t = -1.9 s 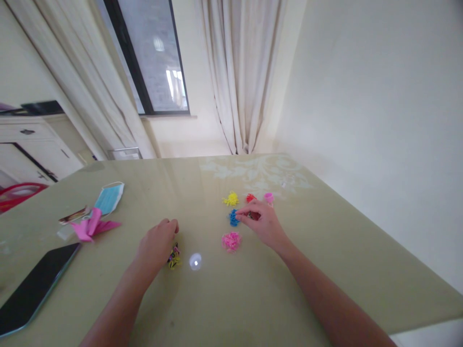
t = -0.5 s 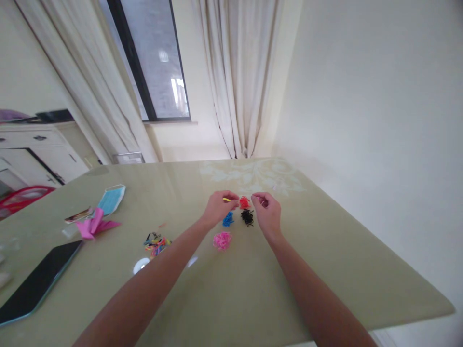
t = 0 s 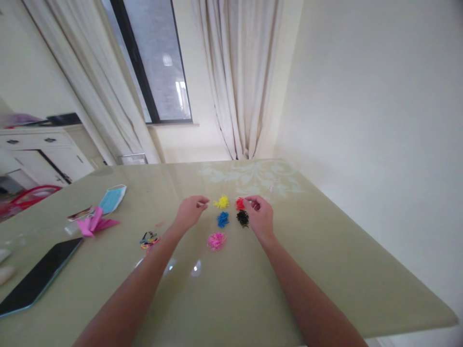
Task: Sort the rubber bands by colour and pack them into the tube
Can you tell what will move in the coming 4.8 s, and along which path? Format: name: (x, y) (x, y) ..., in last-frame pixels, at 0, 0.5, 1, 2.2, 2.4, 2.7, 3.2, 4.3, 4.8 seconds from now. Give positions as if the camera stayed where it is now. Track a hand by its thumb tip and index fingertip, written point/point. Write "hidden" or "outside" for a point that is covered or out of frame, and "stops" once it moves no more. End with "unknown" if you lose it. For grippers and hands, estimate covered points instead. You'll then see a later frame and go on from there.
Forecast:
pink rubber band: hidden hidden hidden hidden hidden hidden hidden (188, 205) (211, 227)
left hand: (205, 206)/(208, 203) (166, 213)/(168, 217) (203, 205)/(204, 201) (203, 205)/(208, 204) (172, 216)/(175, 214) (167, 238)/(170, 236) (165, 233)/(170, 232) (186, 205)/(184, 205) (214, 225)/(213, 226)
right hand: (245, 199)/(244, 201) (237, 204)/(236, 205) (230, 210)/(228, 212) (242, 200)/(244, 204) (239, 203)/(240, 206) (239, 203)/(241, 206) (239, 203)/(241, 206) (226, 214)/(227, 215) (212, 224)/(210, 224)

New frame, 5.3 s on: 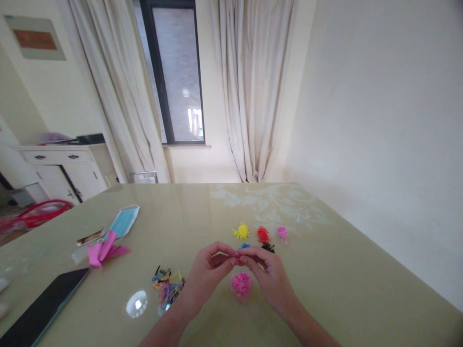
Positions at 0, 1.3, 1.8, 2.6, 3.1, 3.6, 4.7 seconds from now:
pink rubber band: (238, 259) (235, 255) stops
left hand: (241, 260)/(236, 257) (236, 254)/(232, 251) (236, 254)/(230, 250) (238, 256)/(233, 252) (237, 255)/(232, 251) stops
right hand: (241, 255)/(236, 254) (256, 244)/(253, 243) (269, 233)/(268, 231) (263, 235)/(259, 234) (271, 227)/(267, 229) (270, 228)/(267, 229) (263, 232)/(261, 234)

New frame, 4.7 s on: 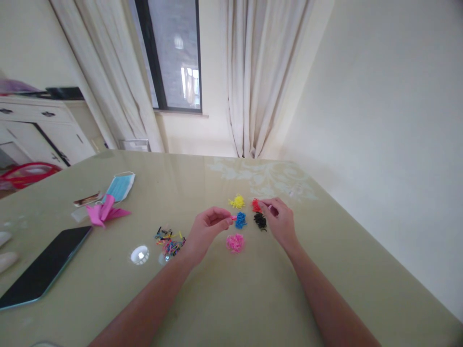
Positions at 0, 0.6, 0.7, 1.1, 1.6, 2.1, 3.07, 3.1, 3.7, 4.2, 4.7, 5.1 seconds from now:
pink rubber band: (233, 219) (230, 217) (230, 220) (233, 236) hidden hidden hidden hidden hidden hidden hidden hidden
red rubber band: hidden hidden (242, 216) (253, 208) (268, 208) (258, 207) hidden hidden hidden hidden hidden hidden
black rubber band: hidden hidden hidden hidden hidden hidden (229, 222) (230, 221) (257, 217) hidden hidden hidden
black rubber band: hidden hidden hidden hidden hidden hidden hidden hidden hidden (189, 239) (188, 239) (230, 233)
left hand: (233, 219)/(230, 218) (231, 218)/(227, 216) (232, 223)/(229, 221) (230, 234)/(232, 233) (179, 241)/(178, 240) (198, 216)/(192, 220) (229, 220)/(226, 220) (230, 220)/(227, 220) (253, 218)/(258, 218) (188, 232)/(187, 229) (188, 232)/(188, 235) (229, 231)/(226, 233)
right hand: (259, 204)/(256, 205) (240, 220)/(238, 222) (245, 216)/(243, 218) (258, 210)/(254, 208) (270, 209)/(268, 208) (262, 204)/(257, 207) (252, 211)/(249, 212) (255, 208)/(253, 209) (267, 201)/(264, 202) (239, 229)/(240, 231) (240, 231)/(239, 233) (231, 235)/(230, 235)

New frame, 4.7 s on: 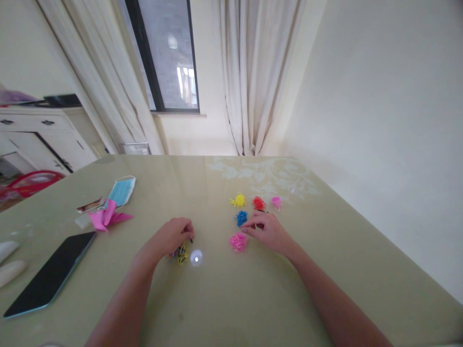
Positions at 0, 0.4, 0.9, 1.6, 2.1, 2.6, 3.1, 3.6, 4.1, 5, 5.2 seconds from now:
black rubber band: (192, 240) (232, 232) (258, 218) (261, 216) hidden hidden hidden hidden hidden hidden hidden
yellow rubber band: hidden hidden hidden hidden (220, 222) (233, 227) (245, 216) (243, 197) hidden hidden hidden
yellow rubber band: hidden hidden hidden hidden hidden hidden hidden hidden (230, 227) (250, 204) (247, 205)
left hand: (191, 233)/(191, 236) (231, 230)/(228, 233) (189, 241)/(188, 241) (190, 236)/(191, 237) (220, 221)/(219, 222) (232, 228)/(230, 227) (175, 239)/(178, 239) (204, 215)/(204, 214) (228, 226)/(225, 225) (190, 224)/(192, 226) (201, 215)/(201, 218)
right hand: (242, 229)/(241, 232) (233, 235)/(232, 234) (264, 213)/(263, 216) (261, 215)/(262, 216) (266, 215)/(261, 214) (240, 228)/(238, 230) (251, 216)/(249, 220) (244, 196)/(243, 203) (233, 228)/(232, 230) (256, 208)/(253, 212) (251, 204)/(250, 208)

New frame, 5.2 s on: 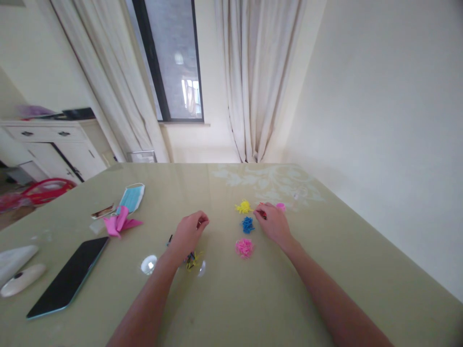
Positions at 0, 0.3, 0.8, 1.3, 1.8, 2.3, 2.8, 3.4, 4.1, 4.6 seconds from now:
red rubber band: hidden (216, 220) (234, 231) (248, 216) (267, 207) hidden hidden hidden hidden hidden
yellow rubber band: hidden hidden hidden hidden hidden (220, 226) (232, 231) (240, 224) (252, 207) hidden
left hand: (207, 221)/(208, 224) (218, 218)/(219, 218) (234, 229)/(232, 231) (209, 241)/(208, 240) (205, 240)/(205, 243) (224, 222)/(221, 223) (235, 229)/(229, 229) (225, 240)/(224, 233) (205, 233)/(204, 236) (227, 227)/(225, 229)
right hand: (256, 210)/(255, 214) (253, 206)/(251, 211) (237, 229)/(236, 225) (253, 217)/(251, 223) (268, 205)/(267, 210) (255, 211)/(252, 212) (237, 233)/(235, 232) (245, 223)/(243, 225) (256, 206)/(255, 209) (245, 215)/(242, 216)

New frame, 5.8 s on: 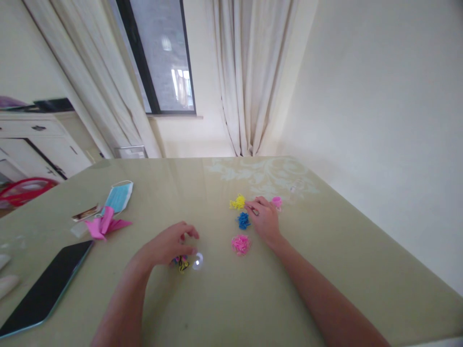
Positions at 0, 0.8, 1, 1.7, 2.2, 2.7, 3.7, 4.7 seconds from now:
blue rubber band: hidden hidden hidden (194, 228) (196, 226) (224, 229) (244, 215) hidden
black rubber band: hidden hidden hidden hidden (197, 224) (222, 230) (202, 222) (246, 209)
left hand: (195, 246)/(198, 236) (186, 254)/(186, 253) (191, 242)/(189, 244) (195, 226)/(196, 228) (197, 223)/(197, 225) (224, 230)/(226, 231) (200, 222)/(203, 223) (194, 232)/(196, 234)
right hand: (246, 203)/(243, 204) (245, 211)/(242, 212) (244, 211)/(242, 212) (242, 214)/(239, 214) (238, 216)/(236, 217) (225, 229)/(224, 227) (245, 214)/(243, 215) (252, 208)/(250, 211)

